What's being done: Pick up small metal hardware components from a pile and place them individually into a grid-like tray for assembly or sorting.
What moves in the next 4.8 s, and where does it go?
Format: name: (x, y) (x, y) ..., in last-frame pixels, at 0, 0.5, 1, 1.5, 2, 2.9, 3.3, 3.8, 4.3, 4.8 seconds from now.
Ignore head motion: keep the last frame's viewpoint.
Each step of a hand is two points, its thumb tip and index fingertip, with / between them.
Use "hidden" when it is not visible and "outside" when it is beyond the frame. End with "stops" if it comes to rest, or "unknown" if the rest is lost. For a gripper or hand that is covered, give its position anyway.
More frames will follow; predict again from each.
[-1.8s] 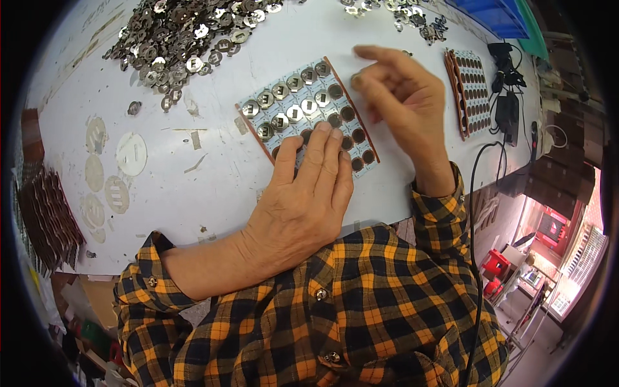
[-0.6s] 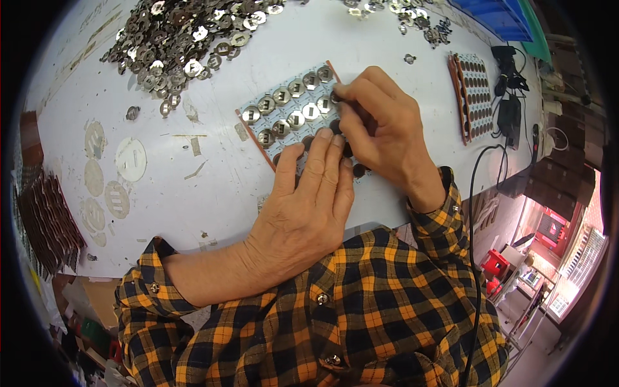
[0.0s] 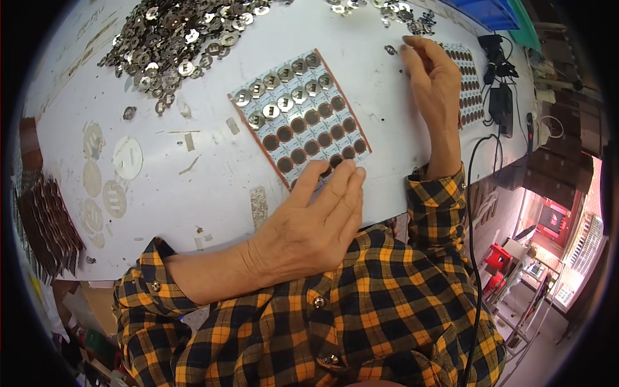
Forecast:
round metal battery clip: (391, 50) (393, 72) (398, 84) (346, 117) (265, 145) (268, 140) (270, 143) (275, 141) (276, 140) hidden
left hand: (342, 211)/(349, 188) (341, 218)/(349, 198) (337, 212)/(344, 189) (243, 112)/(260, 83) (264, 117)/(265, 89) (254, 127)/(272, 95) (259, 129)/(270, 101) (251, 122)/(272, 91) (254, 121)/(276, 91) (267, 141)/(267, 112)
right hand: (402, 49)/(401, 43) (399, 63)/(396, 58) (396, 79)/(397, 71) (360, 108)/(350, 103) (289, 134)/(283, 122) (289, 140)/(281, 136) (286, 142)/(283, 138) (297, 138)/(291, 128) (299, 136)/(294, 127) (300, 65)/(301, 49)

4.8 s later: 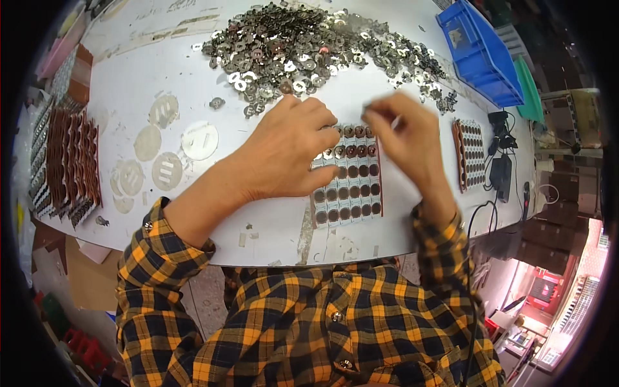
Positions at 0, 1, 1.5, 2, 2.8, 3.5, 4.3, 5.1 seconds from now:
round metal battery clip: hidden (410, 121) (412, 124) (411, 134) (338, 171) stops
left hand: (320, 168)/(329, 144) (325, 156)/(329, 135) (319, 159)/(327, 139) (322, 157)/(328, 133) (317, 169)/(330, 137) (318, 166)/(325, 137) (320, 175)/(330, 138) (319, 179)/(336, 142)
right hand: (361, 115)/(364, 104) (429, 91)/(429, 86) (418, 126)/(417, 115) (410, 137)/(407, 128) (349, 168)/(344, 156) (345, 167)/(343, 159) (349, 170)/(345, 160) (343, 176)/(344, 173)

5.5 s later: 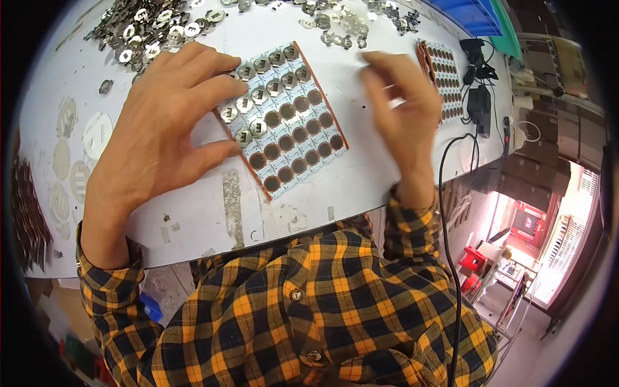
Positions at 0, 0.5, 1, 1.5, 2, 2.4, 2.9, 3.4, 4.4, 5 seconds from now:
round metal battery clip: hidden (333, 95) (277, 118) (270, 119) (274, 117) (275, 114) (280, 115) stops
round metal battery clip: hidden hidden hidden hidden hidden hidden hidden hidden (321, 90) (292, 109)
left hand: (218, 141)/(242, 88) (232, 142)/(254, 83) (244, 137)/(256, 85) (246, 130)/(256, 88) (248, 124)/(257, 82) (251, 125)/(259, 81) (251, 139)/(259, 84) (247, 152)/(251, 87) (247, 153)/(251, 89) (248, 148)/(256, 84)
right hand: (370, 76)/(366, 59) (353, 84)/(344, 81) (299, 110)/(289, 106) (296, 115)/(282, 109) (295, 109)/(283, 108) (292, 110)/(292, 96) (300, 113)/(291, 103) (327, 75)/(322, 57) (328, 81)/(320, 74) (306, 101)/(303, 90)

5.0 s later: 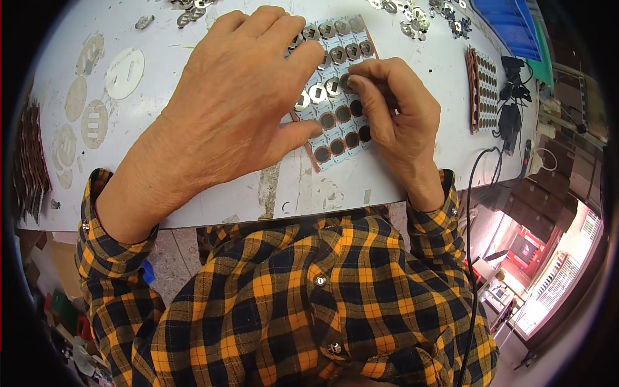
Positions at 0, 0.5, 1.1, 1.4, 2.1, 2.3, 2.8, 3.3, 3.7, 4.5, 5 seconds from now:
round metal battery clip: hidden hidden (407, 30) (419, 42) (374, 78) (364, 81) stops
round metal battery clip: hidden hidden hidden hidden hidden hidden hidden (416, 40) (418, 48) (404, 74) (384, 74)
left hand: (289, 115)/(313, 49) (293, 116)/(335, 55) (290, 119)/(328, 58) (291, 118)/(330, 57) (297, 121)/(330, 57) (307, 127)/(347, 73) (302, 144)/(339, 107) (297, 165)/(338, 111) stops
right hand: (357, 78)/(356, 66) (357, 84)/(355, 73) (409, 44)/(408, 27) (429, 52)/(422, 47) (381, 77)/(371, 69) (373, 82)/(366, 69) (369, 87)/(365, 73) (371, 90)/(363, 75) (420, 52)/(418, 44) (424, 74)/(415, 61) (385, 80)/(381, 67)

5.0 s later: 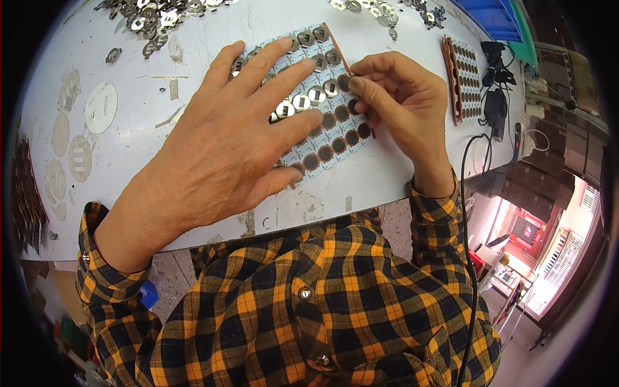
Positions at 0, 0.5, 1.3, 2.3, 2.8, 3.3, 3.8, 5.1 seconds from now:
round metal battery clip: hidden hidden (388, 48) (384, 54) (312, 112) (290, 134) (287, 125) (282, 127)
left hand: (277, 177)/(311, 119) (276, 187)/(310, 121) (277, 182)/(307, 116) (273, 149)/(313, 87) (282, 119)/(314, 78) (268, 125)/(309, 76) (269, 114)/(306, 68) (269, 130)/(300, 77)
right hand: (355, 82)/(349, 69) (349, 85)/(346, 76) (393, 51)/(394, 45) (403, 61)/(392, 46) (340, 115)/(327, 102) (310, 129)/(312, 129) (302, 124)/(316, 129) (382, 41)/(371, 23)

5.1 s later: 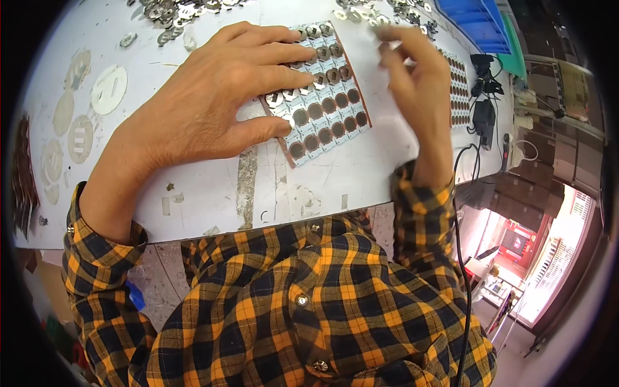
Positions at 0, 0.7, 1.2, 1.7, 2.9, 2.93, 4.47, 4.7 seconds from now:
round metal battery clip: hidden (402, 86) (362, 97) (310, 116) (302, 117) stops
round metal battery clip: hidden (391, 62) (391, 62) (391, 62) (385, 62) (384, 61) (319, 109) (319, 117)
left hand: (273, 125)/(306, 77) (271, 122)/(303, 75) (268, 122)/(310, 75) (293, 126)/(326, 67) (266, 129)/(306, 73) (265, 131)/(305, 74) (293, 134)/(315, 71) (294, 135)/(316, 71)
right hand: (381, 50)/(372, 32) (410, 80)/(409, 69) (370, 101)/(364, 82) (318, 120)/(313, 106) (389, 76)/(386, 61) (390, 73)/(386, 59) (326, 99)/(323, 92) (333, 108)/(329, 100)

